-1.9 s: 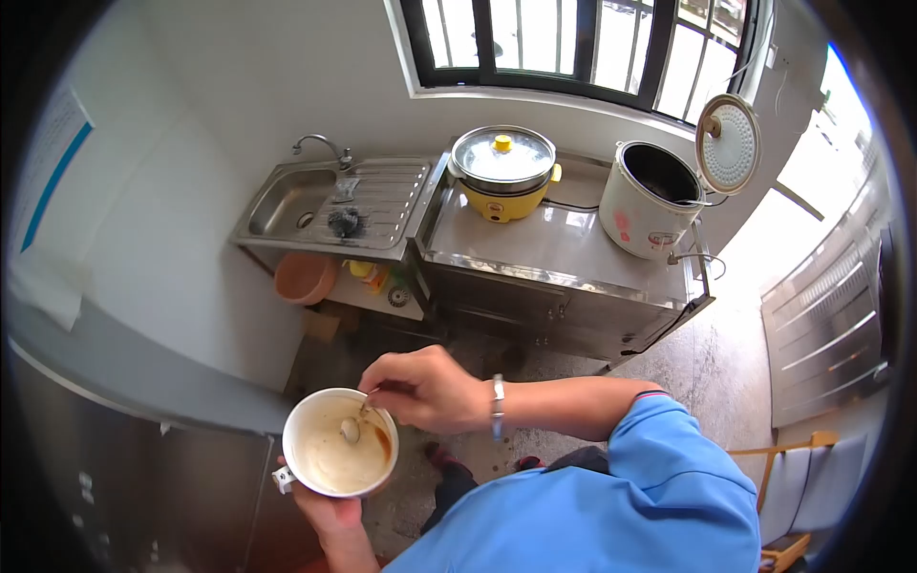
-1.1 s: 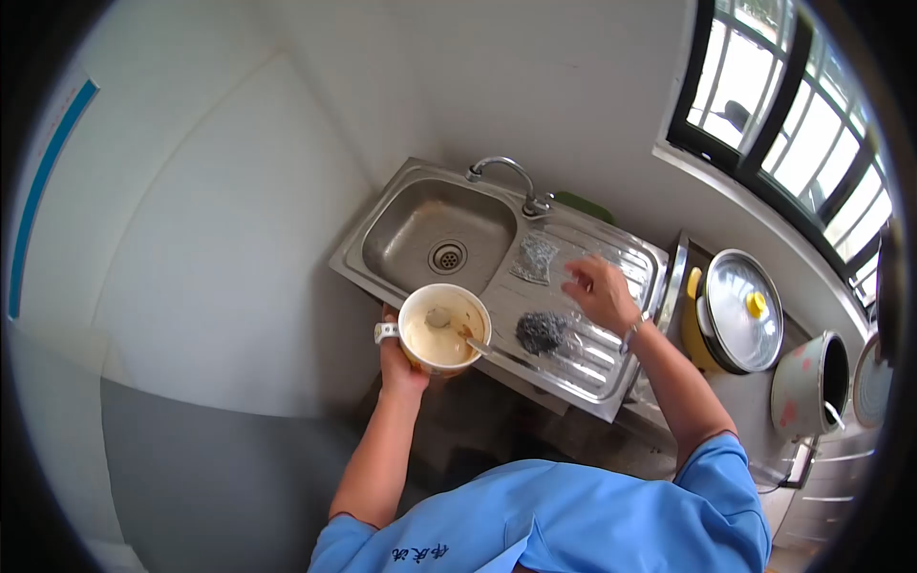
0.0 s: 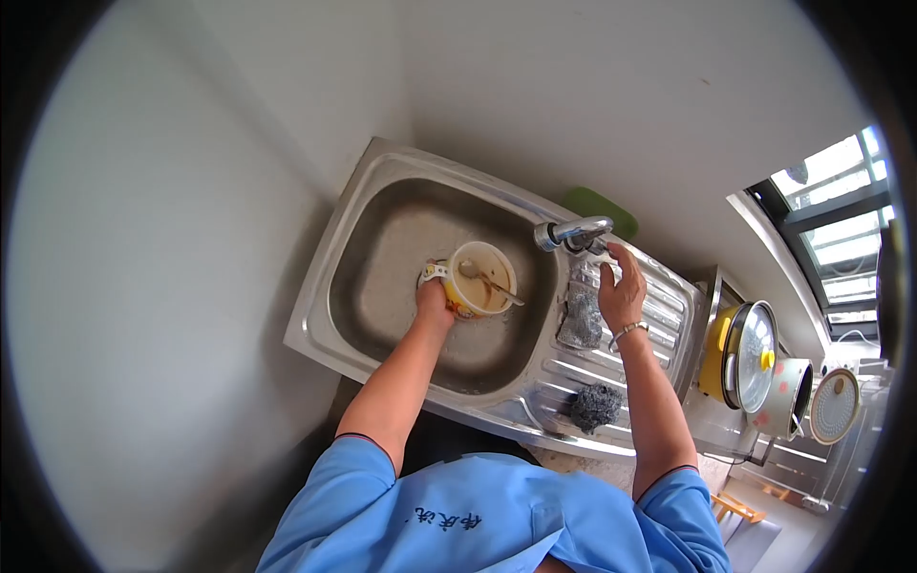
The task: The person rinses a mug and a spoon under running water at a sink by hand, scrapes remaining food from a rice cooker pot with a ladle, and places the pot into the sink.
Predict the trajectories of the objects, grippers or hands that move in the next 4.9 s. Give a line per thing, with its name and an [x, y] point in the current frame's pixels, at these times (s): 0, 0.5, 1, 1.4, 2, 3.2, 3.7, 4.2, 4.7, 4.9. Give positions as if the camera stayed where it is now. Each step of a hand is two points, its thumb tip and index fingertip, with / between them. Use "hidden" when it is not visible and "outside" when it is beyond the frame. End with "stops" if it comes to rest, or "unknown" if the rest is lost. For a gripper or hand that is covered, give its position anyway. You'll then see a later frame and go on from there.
yellow and white cartoon mug: [480, 279] [468, 293] [446, 292] [446, 292] [446, 292] [446, 292] [446, 292] [454, 297] [456, 297] [447, 289]
metal spoon: [489, 282] [475, 284] [471, 282] [468, 281] [478, 269] hidden [454, 292] [391, 276] [398, 266] [404, 246]
left hand: [429, 260]/[446, 264] [424, 267]/[433, 278] [417, 289]/[414, 288] [449, 289]/[458, 308] [471, 270]/[480, 284] [457, 274]/[466, 293] [458, 281]/[452, 304] [415, 281]/[404, 289] [421, 253]/[415, 266] [418, 236]/[415, 252]
right hand: [609, 267]/[612, 247] [498, 291]/[489, 284] [460, 284]/[463, 281] [455, 280]/[447, 284] [472, 251]/[470, 255] [459, 256]/[462, 255] [446, 252]/[441, 275] [440, 289]/[443, 285] [424, 316]/[428, 310] [464, 331]/[450, 311]

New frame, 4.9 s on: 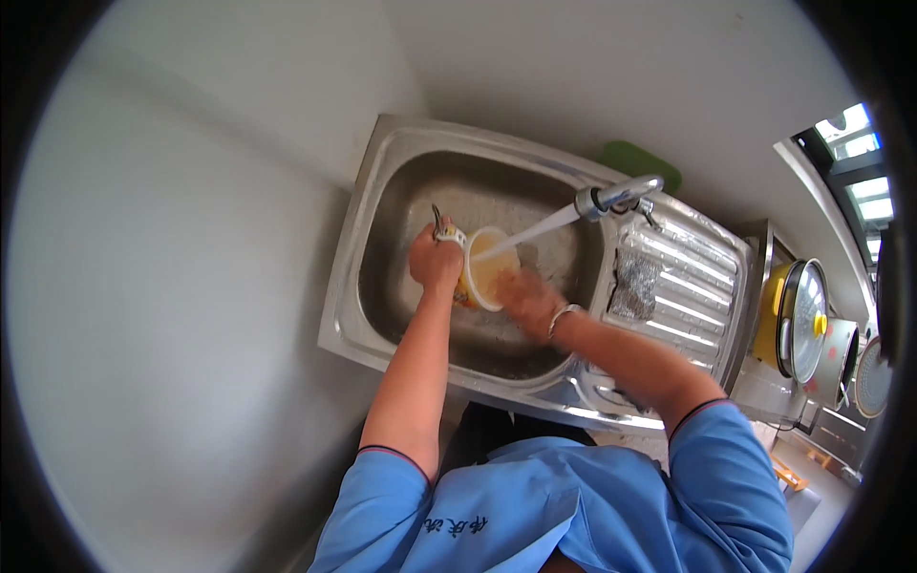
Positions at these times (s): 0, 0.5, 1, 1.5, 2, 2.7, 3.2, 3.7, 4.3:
yellow and white cartoon mug: [486, 268] [493, 262] [476, 254] [474, 248] [492, 263] [491, 267] [493, 278] [513, 262] [513, 265]
metal spoon: [438, 222] [441, 211] [404, 211] [392, 210] [414, 221] [406, 228] [418, 231] [423, 243] [418, 245]
left hand: [447, 215]/[447, 232] [455, 207]/[456, 227] [422, 206]/[435, 222] [410, 197]/[428, 216] [434, 211]/[451, 228] [432, 217]/[447, 228] [440, 222]/[453, 238] [444, 226]/[461, 238] [435, 227]/[455, 234]
right hand: [509, 310]/[492, 290] [520, 296]/[502, 269] [503, 298]/[483, 278] [505, 293]/[484, 279] [610, 232]/[611, 233] [514, 236]/[523, 235] [504, 238]/[511, 242] [462, 245]/[472, 244] [453, 278]/[457, 267]

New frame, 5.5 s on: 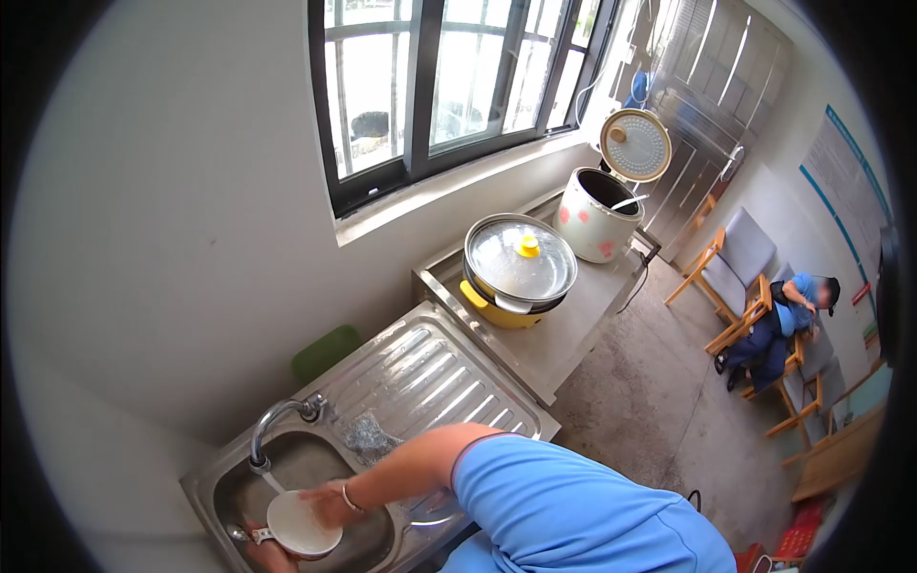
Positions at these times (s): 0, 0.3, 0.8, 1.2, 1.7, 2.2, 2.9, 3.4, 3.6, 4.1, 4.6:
yellow and white cartoon mug: [302, 524] [302, 529] [326, 535] [330, 540] [337, 537] [314, 531] [299, 529] [289, 529] [289, 525] [289, 523] [280, 525]
metal spoon: [241, 534] [240, 532] [262, 528] [272, 522] [279, 513] [249, 521] [231, 521] [222, 527] [224, 528] [225, 529] [226, 546]
left hand: [241, 520]/[250, 519] [249, 519]/[260, 516] [272, 518]/[288, 524] [287, 518]/[299, 526] [291, 513]/[303, 517] [261, 512]/[276, 518] [247, 518]/[260, 523] [231, 521]/[249, 531] [231, 520]/[248, 528] [231, 519]/[246, 524] [224, 527]/[242, 519]
right hand: [341, 521]/[328, 517] [326, 505]/[313, 502] [300, 505]/[309, 499] [291, 522]/[300, 514] [301, 532]/[304, 519] [316, 510]/[301, 501] [290, 496]/[295, 496] [291, 501]/[281, 498] [288, 497]/[281, 496] [284, 493]/[275, 489] [286, 524]/[266, 524]

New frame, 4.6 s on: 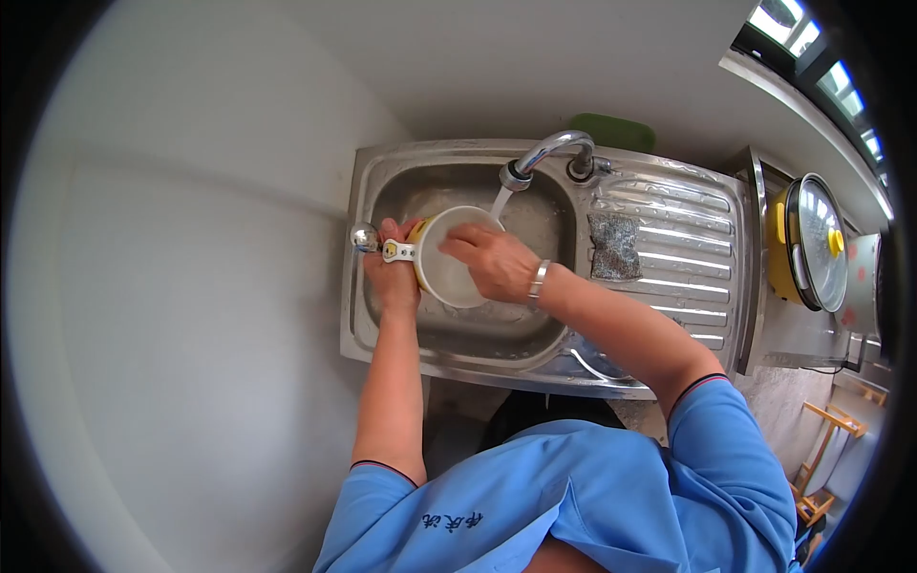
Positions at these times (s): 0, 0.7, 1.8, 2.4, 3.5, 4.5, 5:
yellow and white cartoon mug: [458, 256] [462, 259] [465, 261] [438, 242] [461, 280] [471, 263] [474, 254]
metal spoon: [368, 241] [374, 236] [380, 227] [349, 210] [401, 239] [382, 216] [406, 236]
left hand: [388, 219]/[414, 222] [395, 217]/[417, 228] [405, 216]/[420, 238] [373, 197]/[386, 210] [420, 236]/[440, 240] [410, 198]/[433, 219] [428, 214]/[435, 219]
right hand: [471, 260]/[448, 245] [475, 322]/[457, 295] [466, 253]/[463, 238] [476, 283]/[475, 254] [498, 219]/[463, 228] [486, 257]/[486, 237] [493, 304]/[479, 289]

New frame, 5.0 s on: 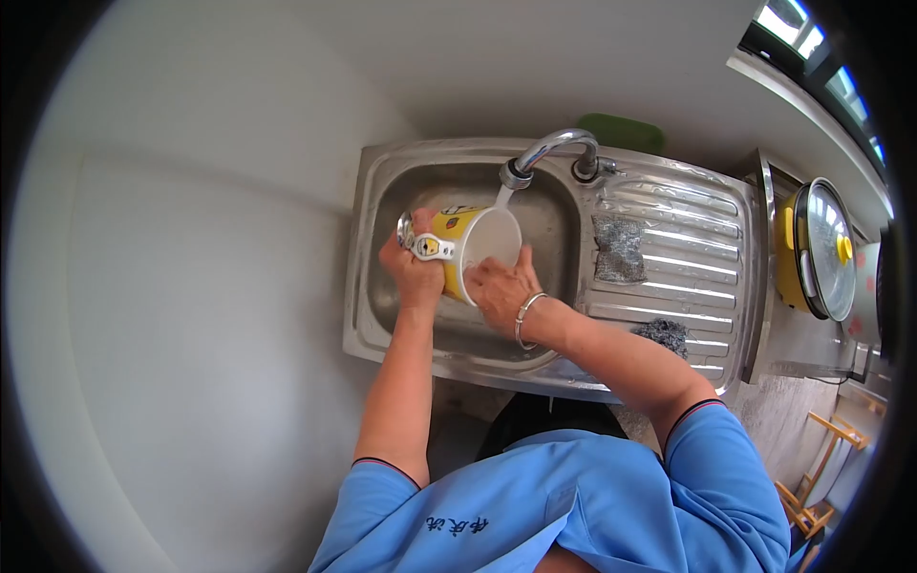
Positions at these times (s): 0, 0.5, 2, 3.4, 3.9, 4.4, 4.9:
yellow and white cartoon mug: [474, 254] [467, 255] [475, 272] [484, 241] [478, 233] [466, 245] [471, 265]
metal spoon: [407, 233] [383, 232] [397, 233] [499, 294] [389, 243] stops
left hand: [428, 212]/[436, 218] [402, 219]/[416, 235] [421, 220]/[436, 230] [461, 239]/[477, 234] [415, 226]/[424, 221] [406, 234]/[412, 234] [412, 225]/[442, 226]
right hand: [493, 304]/[481, 288] [508, 263]/[487, 249] [471, 232]/[488, 217] [532, 199]/[495, 202] [528, 208]/[489, 208] [528, 223]/[514, 247] [515, 216]/[475, 229]

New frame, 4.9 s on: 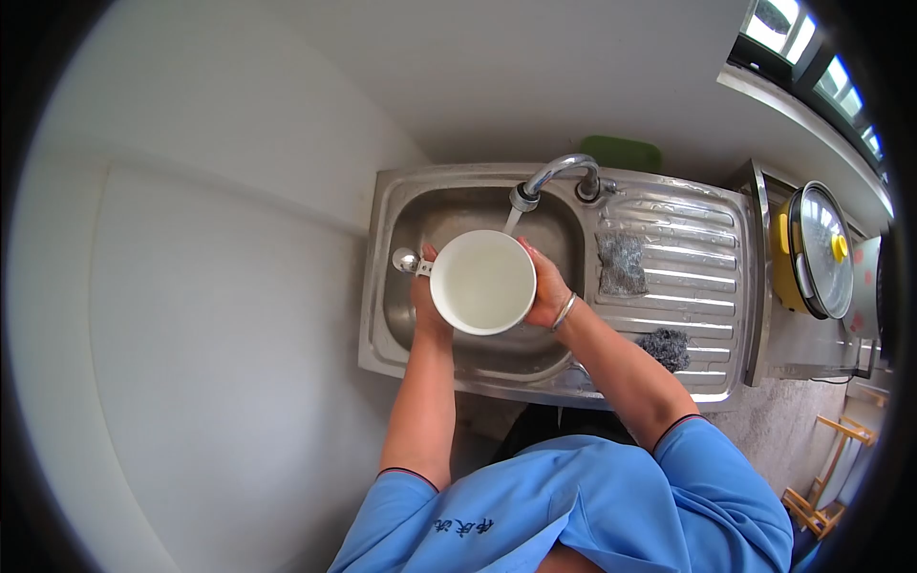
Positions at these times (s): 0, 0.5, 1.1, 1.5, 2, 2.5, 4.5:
yellow and white cartoon mug: [483, 282] [486, 255] [504, 299] [532, 312] [499, 305] [488, 330] hidden
metal spoon: [407, 262] [403, 238] [453, 221] [445, 229] [434, 242] [467, 251] hidden
left hand: [428, 245]/[456, 246] [417, 220]/[440, 228] [474, 221]/[490, 230] [528, 216]/[542, 227] [447, 257]/[457, 252] [493, 265]/[481, 277] unknown
right hand: [523, 236]/[487, 248] [520, 227]/[493, 239] [514, 297]/[482, 313] [548, 322]/[519, 325] [514, 312]/[492, 324] [455, 353]/[435, 375] unknown

